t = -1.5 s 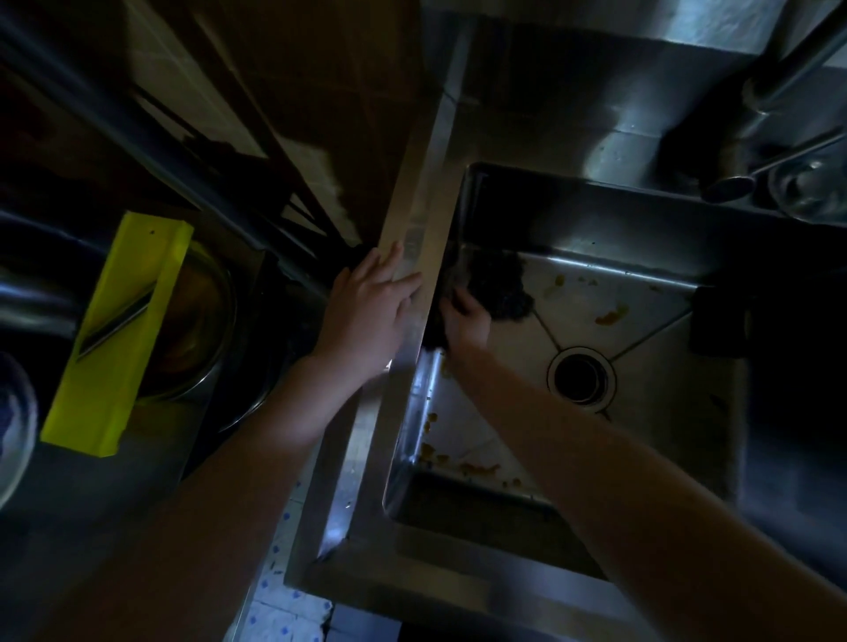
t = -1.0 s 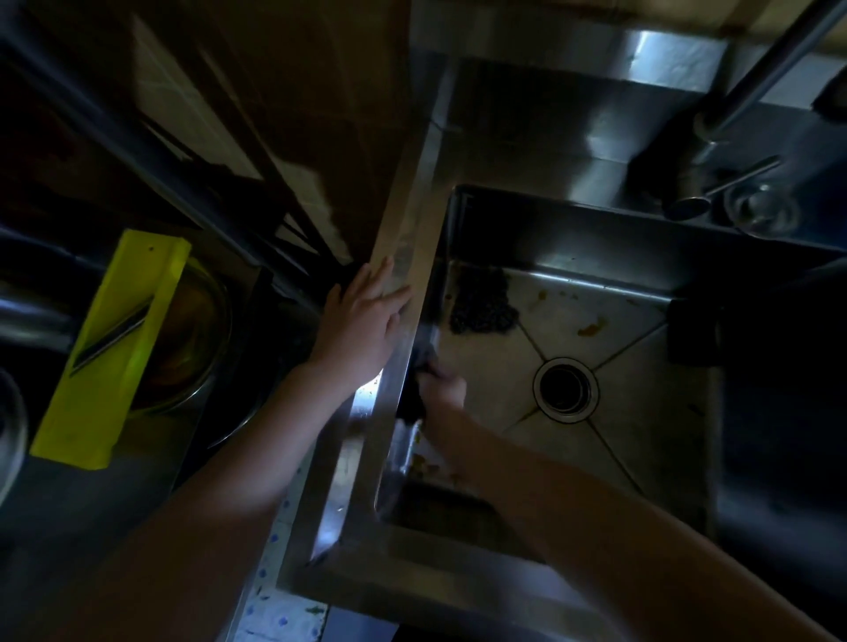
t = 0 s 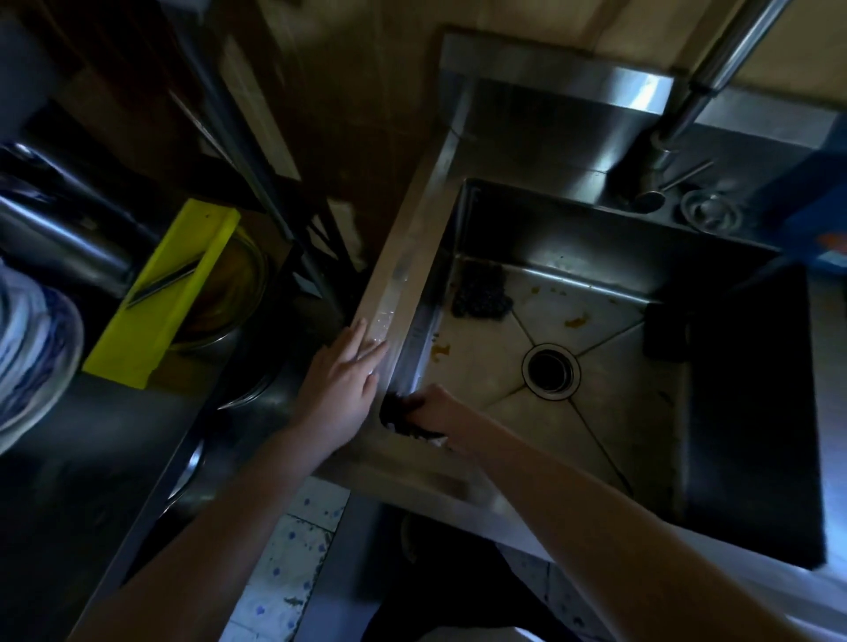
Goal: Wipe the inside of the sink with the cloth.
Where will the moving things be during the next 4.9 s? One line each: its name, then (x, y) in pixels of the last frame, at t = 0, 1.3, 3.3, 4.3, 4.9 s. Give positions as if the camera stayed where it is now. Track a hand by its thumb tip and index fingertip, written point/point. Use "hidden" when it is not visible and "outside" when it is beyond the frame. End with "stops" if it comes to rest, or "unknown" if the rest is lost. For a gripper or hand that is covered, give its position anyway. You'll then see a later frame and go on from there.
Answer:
dark cleaning cloth: (405, 417) (462, 443) (527, 458) (539, 468) (569, 478)
left hand: (373, 376)/(386, 343) (415, 449)/(403, 407) (486, 496)/(449, 458) (535, 507)/(494, 480) (564, 524)/(523, 493)
right hand: (404, 415)/(396, 410) (448, 444)/(448, 457) (514, 464)/(496, 473) (536, 474)/(531, 480) (568, 489)/(550, 489)

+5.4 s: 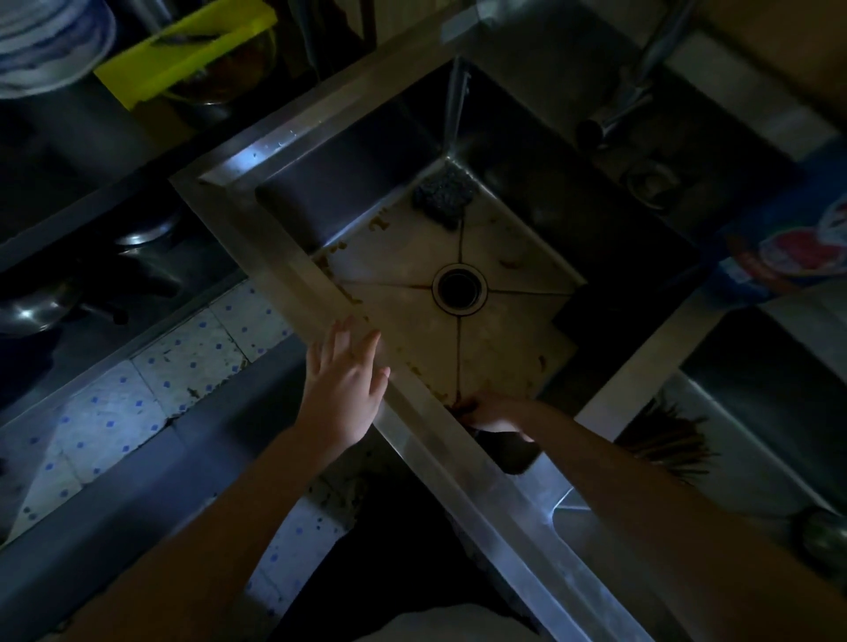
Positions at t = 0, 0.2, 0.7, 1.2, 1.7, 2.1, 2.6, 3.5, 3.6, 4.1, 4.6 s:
dark cleaning cloth: (466, 412) (476, 417) (484, 425) (509, 447) (584, 366) (518, 428) (616, 328) (573, 374) (588, 351) (575, 365) (512, 437)
left hand: (384, 369)/(372, 334) (386, 377)/(375, 344) (425, 408)/(415, 363) (468, 432)/(454, 394) (491, 436)/(471, 397) (485, 437)/(468, 398) (475, 432)/(461, 397) (473, 437)/(460, 402) (474, 437)/(460, 401) (470, 430)/(456, 395) (438, 408)/(429, 370)
right hand: (456, 418)/(453, 428) (456, 413)/(454, 427) (460, 416)/(450, 425) (506, 434)/(517, 446) (569, 362)/(577, 350) (548, 408)/(543, 408) (619, 332)/(606, 338) (581, 373)/(577, 377) (598, 353)/(586, 357) (582, 370)/(578, 363) (527, 421)/(515, 412)

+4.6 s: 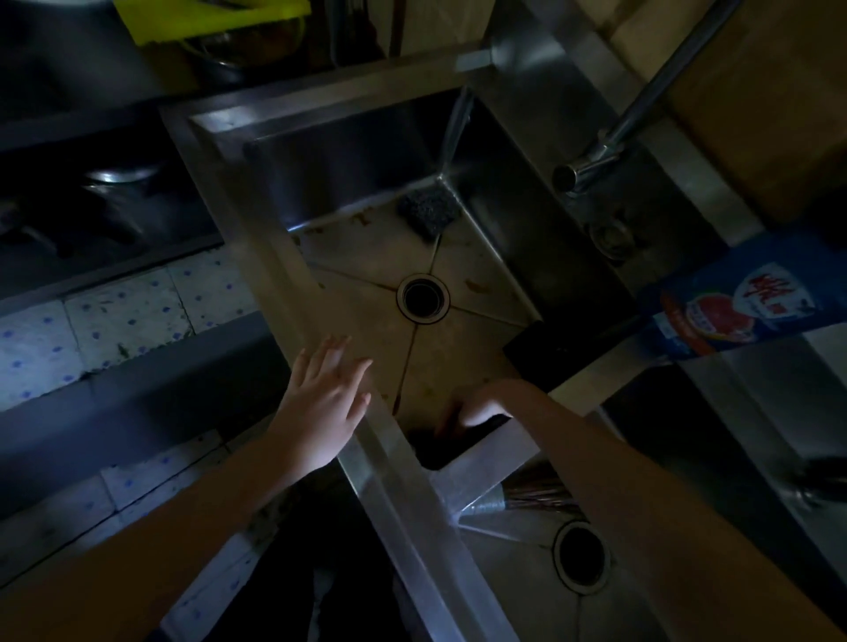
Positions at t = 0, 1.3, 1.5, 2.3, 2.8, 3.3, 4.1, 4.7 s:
dark cleaning cloth: (439, 442) (362, 341) (338, 292) (282, 178) (366, 179) (458, 181) (521, 204) (504, 213)
left hand: (371, 388)/(371, 351) (332, 239)/(344, 211) (333, 200)/(344, 177) (341, 110)/(360, 98) (392, 90)/(411, 79) (446, 108)/(469, 90) (463, 105)/(490, 97) (466, 106)/(487, 99)
right hand: (457, 427)/(448, 420) (357, 337)/(348, 334) (338, 288)/(324, 278) (284, 179)/(292, 178) (368, 172)/(386, 172) (462, 172)/(474, 177) (509, 206)/(524, 198) (506, 195)/(523, 224)

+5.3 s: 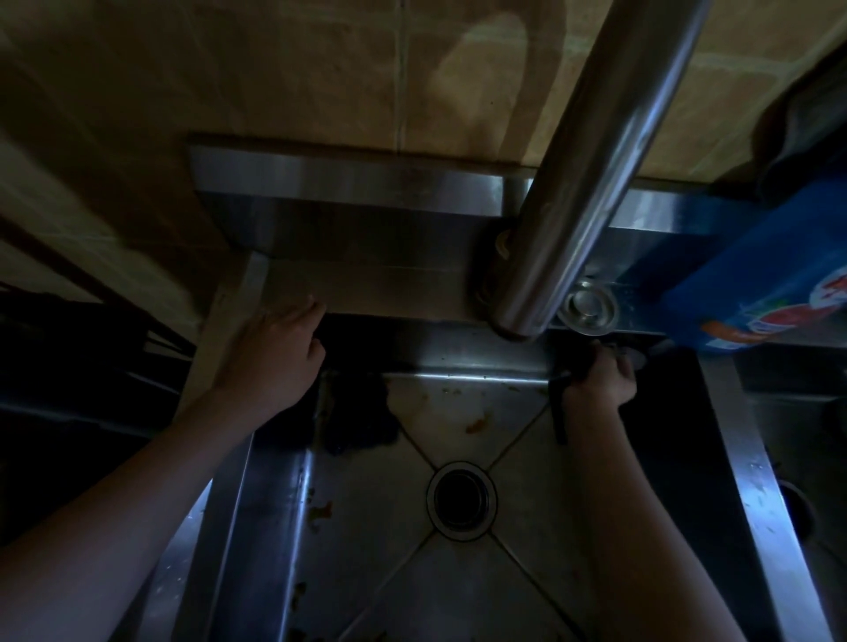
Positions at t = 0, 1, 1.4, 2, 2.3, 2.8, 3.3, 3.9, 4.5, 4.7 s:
dark cleaning cloth: (602, 360) (553, 368) (423, 372) (507, 377) (462, 376) (394, 385) (506, 398) (411, 409) (491, 399) (435, 410)
left hand: (314, 341)/(318, 303) (314, 341)/(320, 304) (314, 349)/(321, 300) (317, 345)/(323, 297) (315, 344)/(323, 295) (321, 349)/(324, 296) (320, 351)/(323, 298) (325, 346)/(323, 294) (364, 359)/(375, 308) (364, 360)/(372, 313)
right hand: (584, 346)/(612, 344) (543, 357)/(564, 351) (415, 365)/(414, 355) (500, 367)/(505, 363) (454, 407)/(460, 381) (379, 414)/(380, 376) (492, 431)/(500, 398) (415, 440)/(405, 407) (476, 424)/(481, 392) (428, 446)/(423, 408)

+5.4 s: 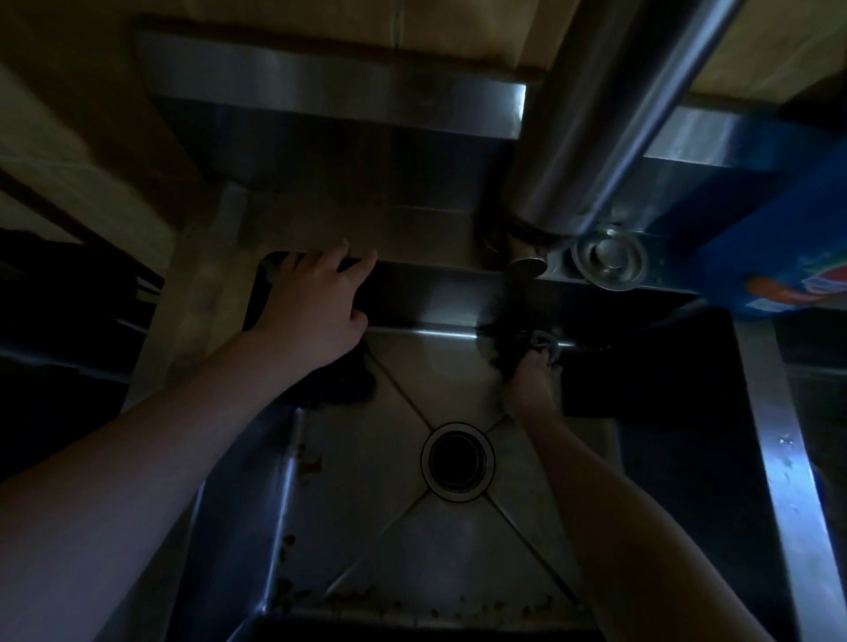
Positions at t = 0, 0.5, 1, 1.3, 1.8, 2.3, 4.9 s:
dark cleaning cloth: (525, 352) (505, 388) (438, 410) (381, 437) (343, 413) (311, 446) (382, 608)
left hand: (359, 308)/(371, 244) (358, 311)/(370, 245) (348, 309)/(362, 246) (260, 358)/(267, 295) (194, 420)/(201, 363) (196, 422)/(202, 373) outside/(147, 591)
right hand: (515, 382)/(534, 355) (505, 416)/(518, 384) (446, 433)/(425, 401) (389, 453)/(373, 429) (346, 419)/(342, 389) (320, 475)/(299, 434) (390, 640)/(363, 613)

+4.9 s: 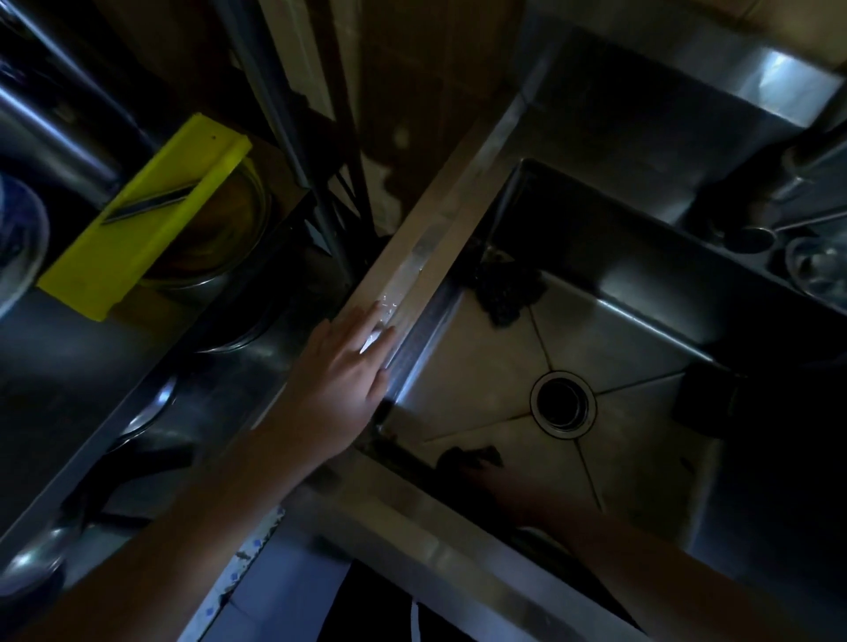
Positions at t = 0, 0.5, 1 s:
dark cleaning cloth: (467, 473) (480, 478) (494, 484)
left hand: (379, 374)/(388, 336) (382, 406)/(385, 359) (401, 478)/(395, 434)

